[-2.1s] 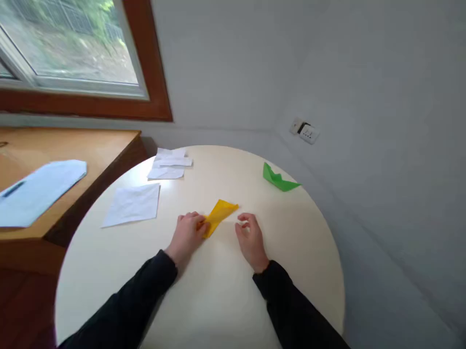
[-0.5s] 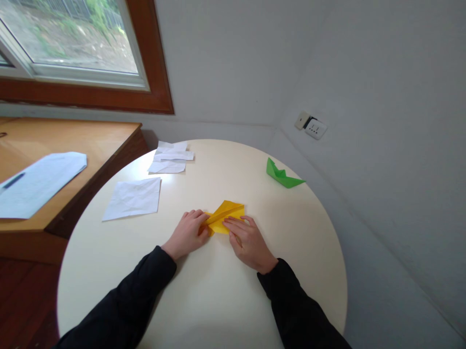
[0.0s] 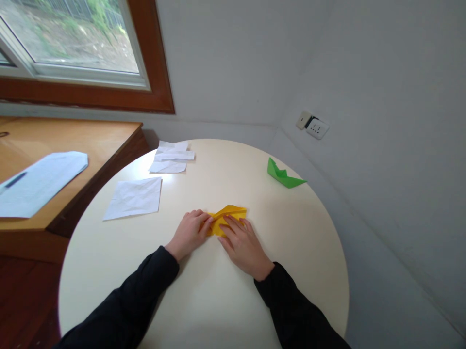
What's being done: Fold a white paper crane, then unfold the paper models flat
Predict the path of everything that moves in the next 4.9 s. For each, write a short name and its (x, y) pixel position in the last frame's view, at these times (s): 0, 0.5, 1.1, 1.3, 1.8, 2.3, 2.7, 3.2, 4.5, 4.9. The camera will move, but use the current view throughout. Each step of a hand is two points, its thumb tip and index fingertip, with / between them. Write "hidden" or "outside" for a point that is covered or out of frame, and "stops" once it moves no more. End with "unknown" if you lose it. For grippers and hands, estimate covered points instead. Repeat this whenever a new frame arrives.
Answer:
left hand: (211, 218)/(212, 225) (210, 218)/(207, 231) (203, 216)/(201, 212) (203, 218)/(209, 212) (209, 225)/(217, 220) (217, 231)/(222, 225) (218, 230)/(222, 228) (215, 227)/(221, 217) (217, 229)/(223, 221) (217, 228)/(224, 223)
right hand: (221, 236)/(217, 228) (214, 245)/(210, 230) (214, 245)/(209, 231) (214, 244)/(210, 231) (220, 236)/(215, 228) (224, 234)/(224, 218) (230, 235)/(219, 222) (226, 231)/(218, 219) (229, 227)/(224, 220) (227, 229)/(218, 225)

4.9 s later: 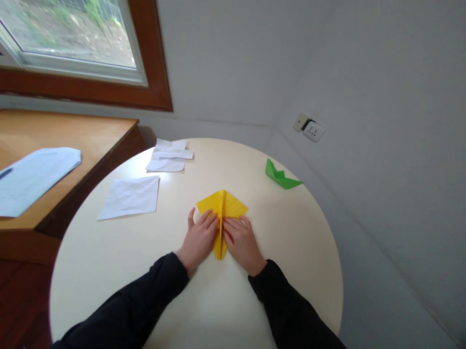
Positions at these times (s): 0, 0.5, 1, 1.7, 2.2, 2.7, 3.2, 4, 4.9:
yellow paper airplane: (221, 218) (221, 218) (220, 220) (223, 218) (221, 217) (217, 223) (216, 222) (219, 212) (324, 176)
left hand: (216, 228)/(223, 223) (214, 224)/(217, 226) (215, 223)/(215, 225) (219, 220)/(218, 225) (217, 220)/(216, 224) (188, 235)/(192, 233) (192, 242)/(198, 241) (187, 239)/(194, 241) (188, 237)/(193, 240)
right hand: (226, 229)/(217, 225) (229, 223)/(223, 220) (228, 222)/(226, 221) (226, 221)/(225, 228) (224, 220)/(223, 227) (232, 222)/(230, 226) (215, 226)/(225, 233) (222, 212)/(227, 219) (303, 177)/(296, 178)

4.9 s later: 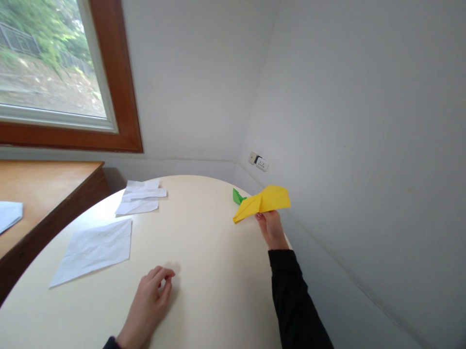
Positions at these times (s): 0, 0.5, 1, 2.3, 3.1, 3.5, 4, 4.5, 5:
yellow paper airplane: (264, 202) (238, 222) (241, 221) (242, 215) stops
white square paper sheet: (96, 249) (96, 249) (96, 249) (96, 249) (138, 241) (173, 245) (178, 251) (178, 251) (180, 241)
left hand: (170, 277)/(175, 280) (170, 278)/(175, 280) (172, 278)/(176, 281) (154, 265)/(160, 253) (161, 255)/(150, 239) (193, 268)/(191, 248) (152, 261)/(161, 237) (158, 269)/(167, 242) (160, 252)/(167, 248)
right hand: (257, 202)/(254, 203) (248, 220)/(247, 222) (248, 212)/(245, 211) (227, 209)/(224, 208) (195, 243)/(190, 227) (203, 244)/(193, 229) (202, 255)/(187, 238) (203, 257)/(186, 238) (195, 251)/(188, 236)

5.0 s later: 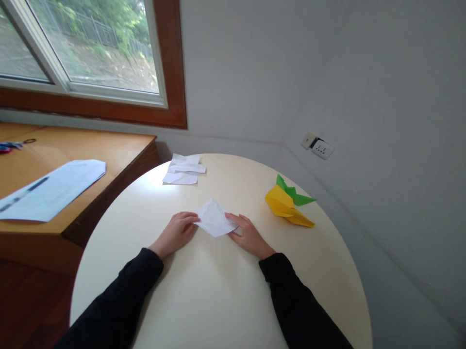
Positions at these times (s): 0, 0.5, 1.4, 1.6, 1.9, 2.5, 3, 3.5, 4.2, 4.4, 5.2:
left hand: (196, 224)/(202, 222) (194, 220)/(190, 228) (191, 214)/(191, 206) (193, 210)/(195, 207) (195, 212)/(196, 210) (192, 211)/(195, 212) (195, 220)/(203, 207) (201, 220)/(203, 211) (199, 216)/(199, 212) stops
right hand: (228, 232)/(223, 216) (233, 223)/(231, 215) (229, 228)/(227, 212) (233, 225)/(227, 212) (236, 222)/(232, 211) (225, 229)/(220, 226) (234, 231)/(221, 215) (233, 239)/(223, 211) (230, 232)/(222, 215) (223, 237)/(214, 221) (229, 230)/(221, 224)

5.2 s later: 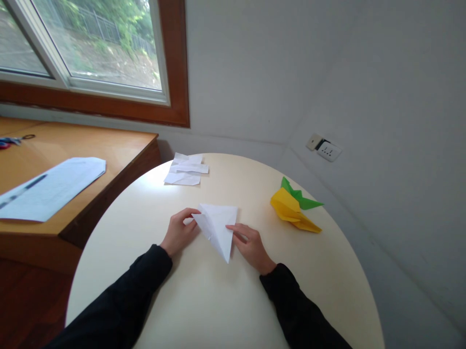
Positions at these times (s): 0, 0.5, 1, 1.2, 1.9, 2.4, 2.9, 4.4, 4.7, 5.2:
white square paper sheet: (218, 228) (221, 228) (218, 225) (218, 225) (216, 221) (218, 223) (222, 221) (219, 225) (219, 221) (221, 217)
left hand: (199, 219)/(201, 216) (207, 223)/(209, 218) (207, 220)/(208, 215) (207, 220)/(207, 215) (200, 221)/(200, 219) (206, 233)/(207, 219) (208, 227)/(209, 225) (212, 238)/(215, 224) (211, 233)/(213, 224) (213, 228)/(216, 228)

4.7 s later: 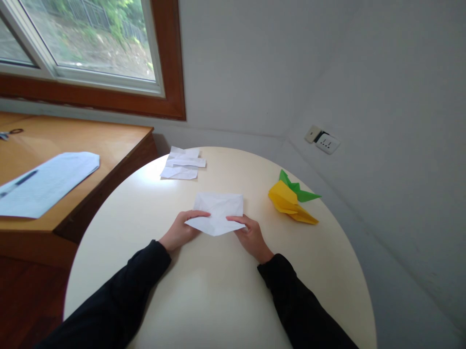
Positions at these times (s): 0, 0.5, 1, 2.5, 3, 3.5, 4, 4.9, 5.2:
white square paper sheet: (216, 214) (218, 211) (220, 213) (219, 226) (221, 227) (226, 221) (217, 213) (217, 219) (218, 219)
left hand: (209, 226)/(211, 218) (210, 221)/(214, 221) (212, 222)/(212, 222) (214, 222)/(213, 223) (215, 228)/(219, 223) (218, 234)/(220, 213) (212, 216)/(210, 212) (216, 223)/(212, 228) (215, 224)/(215, 225)
right hand: (230, 225)/(226, 220) (228, 225)/(227, 223) (225, 228)/(223, 217) (227, 241)/(210, 228) (225, 236)/(215, 228) (222, 234)/(215, 227) (230, 222)/(237, 209) (227, 224)/(231, 214) (230, 224)/(227, 220)

